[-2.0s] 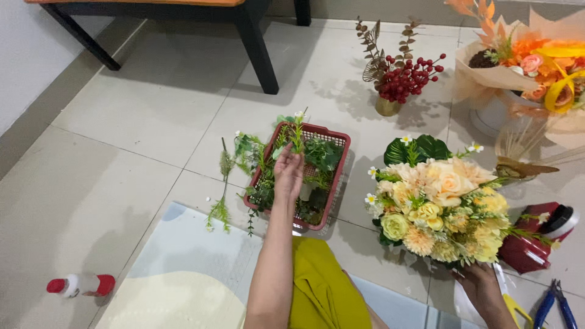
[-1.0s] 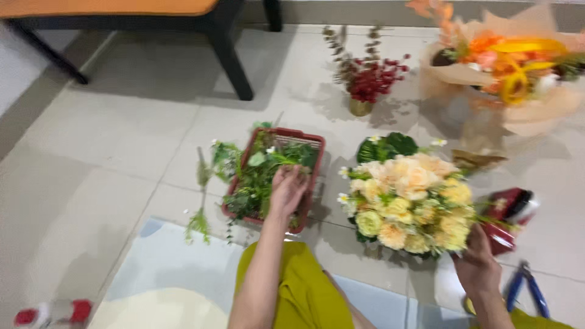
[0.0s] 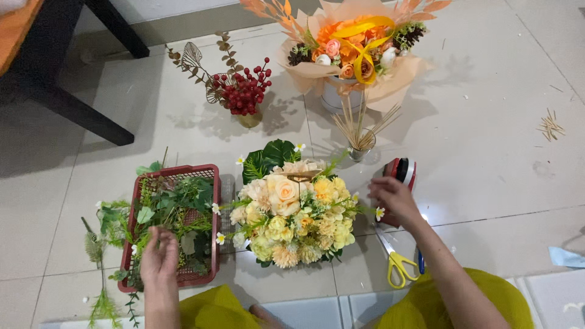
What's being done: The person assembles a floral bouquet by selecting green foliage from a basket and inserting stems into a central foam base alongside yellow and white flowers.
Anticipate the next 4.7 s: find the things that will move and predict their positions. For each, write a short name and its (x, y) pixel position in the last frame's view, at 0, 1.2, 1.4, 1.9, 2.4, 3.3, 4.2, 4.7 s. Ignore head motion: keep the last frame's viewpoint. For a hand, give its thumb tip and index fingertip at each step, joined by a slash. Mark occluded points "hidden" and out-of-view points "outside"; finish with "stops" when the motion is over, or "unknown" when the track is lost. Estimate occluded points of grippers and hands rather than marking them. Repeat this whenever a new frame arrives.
green sprig with small white daisy: (144, 239) (149, 242) (148, 240) (137, 236) (251, 250) (273, 253) (311, 259) (427, 237)
thin wooden skewer: hidden (370, 139) (372, 137) (412, 180) (316, 275) (314, 276) (324, 274) (383, 254)
left hand: (153, 231)/(151, 226) (160, 231)/(158, 232) (159, 227)/(159, 228) (162, 225)/(136, 223) (287, 265)/(251, 234) (301, 270)/(273, 236) (316, 279)/(313, 270) (259, 263)/(260, 262)
right hand: (374, 189)/(370, 181) (362, 154)/(363, 151) (367, 143)/(367, 142) (427, 148)/(424, 147) (316, 285)/(310, 275) (311, 284)/(309, 277) (323, 281)/(323, 268) (382, 260)/(377, 259)

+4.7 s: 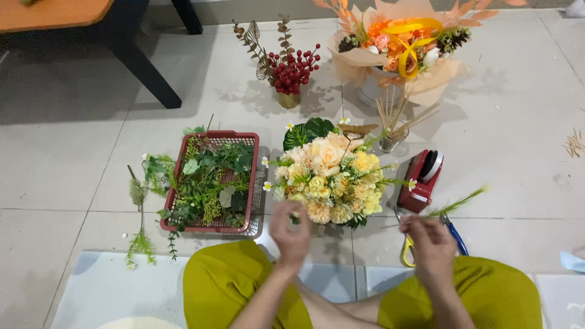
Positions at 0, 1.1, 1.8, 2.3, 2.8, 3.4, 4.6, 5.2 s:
green sprig with small white daisy: (457, 204) (470, 216) (476, 218) (458, 218) (437, 225) (396, 207) (390, 214) (391, 212)
thin wooden skewer: (413, 218) (409, 207) (412, 205) (403, 205) (391, 209) (375, 200) hidden hidden
left hand: (304, 208)/(304, 207) (258, 192)/(276, 187) (261, 193)/(271, 191) (262, 195)/(273, 193) (264, 194)/(279, 190) (264, 191)/(278, 191) (270, 190)/(286, 187) (268, 190)/(284, 187)
right hand: (412, 221)/(407, 222) (429, 209)/(433, 208) (435, 209)/(435, 210) (409, 206)/(413, 206) (397, 209)/(400, 210) (374, 200)/(375, 201) (369, 206)/(387, 190) (370, 207)/(386, 187)

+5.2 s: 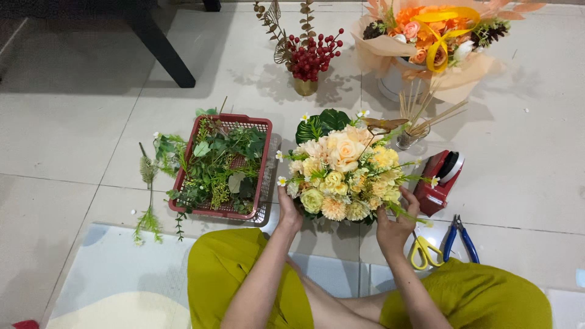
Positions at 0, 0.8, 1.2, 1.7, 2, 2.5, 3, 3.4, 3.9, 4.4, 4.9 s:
green sprig with small white daisy: (406, 214) (404, 207) (406, 208) (398, 208) (398, 208) (401, 212) (401, 213) (383, 220) (396, 212) (396, 201) (397, 210)
left hand: (279, 179)/(295, 178) (278, 176)/(290, 176) (271, 164)/(288, 159) (271, 167)/(287, 161) (273, 167)/(290, 161) (261, 180)/(278, 171) (255, 184)/(274, 175) (257, 185)/(276, 177) (258, 186)/(276, 179) (260, 185)/(277, 179) (256, 187)/(275, 179)
right hand: (384, 206)/(404, 187) (378, 209)/(395, 183) (376, 210)/(396, 184) (376, 202)/(393, 182) (368, 205)/(399, 188) (387, 211)/(409, 198) (397, 211)/(417, 191) (382, 213)/(394, 199) (384, 211)/(390, 198) (382, 203)/(383, 211) (398, 218)/(405, 206)

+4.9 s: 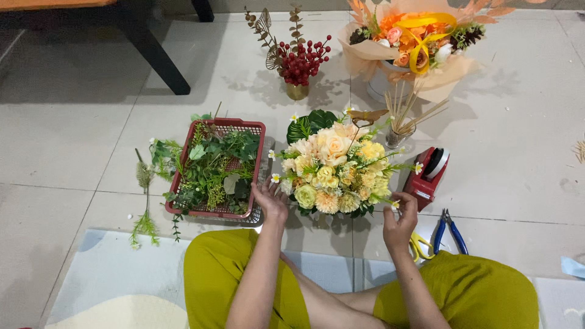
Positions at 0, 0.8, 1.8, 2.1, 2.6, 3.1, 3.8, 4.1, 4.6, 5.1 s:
green sprig with small white flower: hidden hidden hidden (183, 189) (177, 169) (214, 151) (227, 154) (234, 167) (251, 183) (217, 153)
left hand: (251, 185)/(270, 177) (263, 168)/(286, 176) (209, 184)/(207, 175) (209, 197)/(209, 192) (199, 169)/(202, 168) (208, 163)/(208, 159) (213, 164)/(209, 160) (214, 169)/(209, 164) (227, 177)/(224, 176) (200, 165)/(200, 162)
right hand: (387, 208)/(393, 196) (399, 204)/(385, 206) (412, 201)/(398, 207) (411, 200)/(396, 204) (410, 199)/(395, 198) (409, 198)/(395, 197) (414, 201)/(400, 209) (411, 200)/(399, 211) (427, 199)/(431, 195) (378, 208)/(380, 190)

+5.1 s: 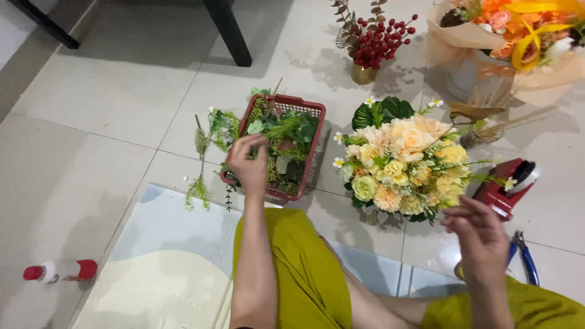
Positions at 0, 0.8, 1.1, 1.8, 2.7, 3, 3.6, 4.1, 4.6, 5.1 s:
green sprig with small white flower: (282, 131) (278, 143) (278, 134) (272, 141) (291, 142) (281, 138) (279, 129) (287, 156) (292, 169) (301, 171)
left hand: (263, 141)/(265, 138) (292, 162)/(301, 158) (282, 131)/(282, 130) (260, 126)/(262, 126) (302, 156)/(309, 149) (294, 155)/(298, 149) (261, 124)/(263, 120) (277, 136)/(282, 138) (278, 147)/(293, 151) (296, 145)/(298, 144)
right hand: (455, 218)/(460, 199) (474, 217)/(473, 200) (478, 218)/(481, 199) (472, 219)/(475, 201) (472, 218)/(472, 200) (472, 217)/(472, 200) (473, 218)/(472, 200) (492, 220)/(497, 200) (530, 238)/(528, 225) (504, 183)/(507, 172)

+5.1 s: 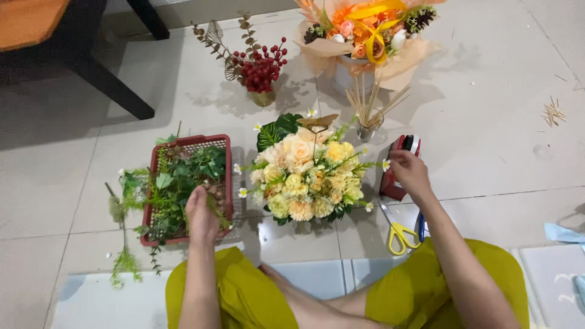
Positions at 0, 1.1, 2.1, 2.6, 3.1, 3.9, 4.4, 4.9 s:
green sprig with small white flower: (217, 210) (206, 202) (214, 203) (284, 232) (295, 236) (296, 235) (296, 235) (275, 206)
thin wooden skewer: hidden (371, 124) (402, 108) (382, 171) (341, 210) (338, 213) (335, 214) (326, 202)
left hand: (202, 188)/(206, 185) (186, 182)/(195, 184) (199, 181)/(205, 176) (289, 214)/(295, 201) (313, 228)/(317, 223) (314, 227)/(319, 223) (315, 227)/(318, 226) (277, 213)/(287, 209)
right hand: (391, 163)/(391, 153) (375, 132)/(371, 126) (415, 105)/(416, 106) (408, 163)/(417, 156) (366, 195)/(372, 192) (358, 199)/(369, 191) (351, 203)/(358, 201) (354, 205)/(356, 201)

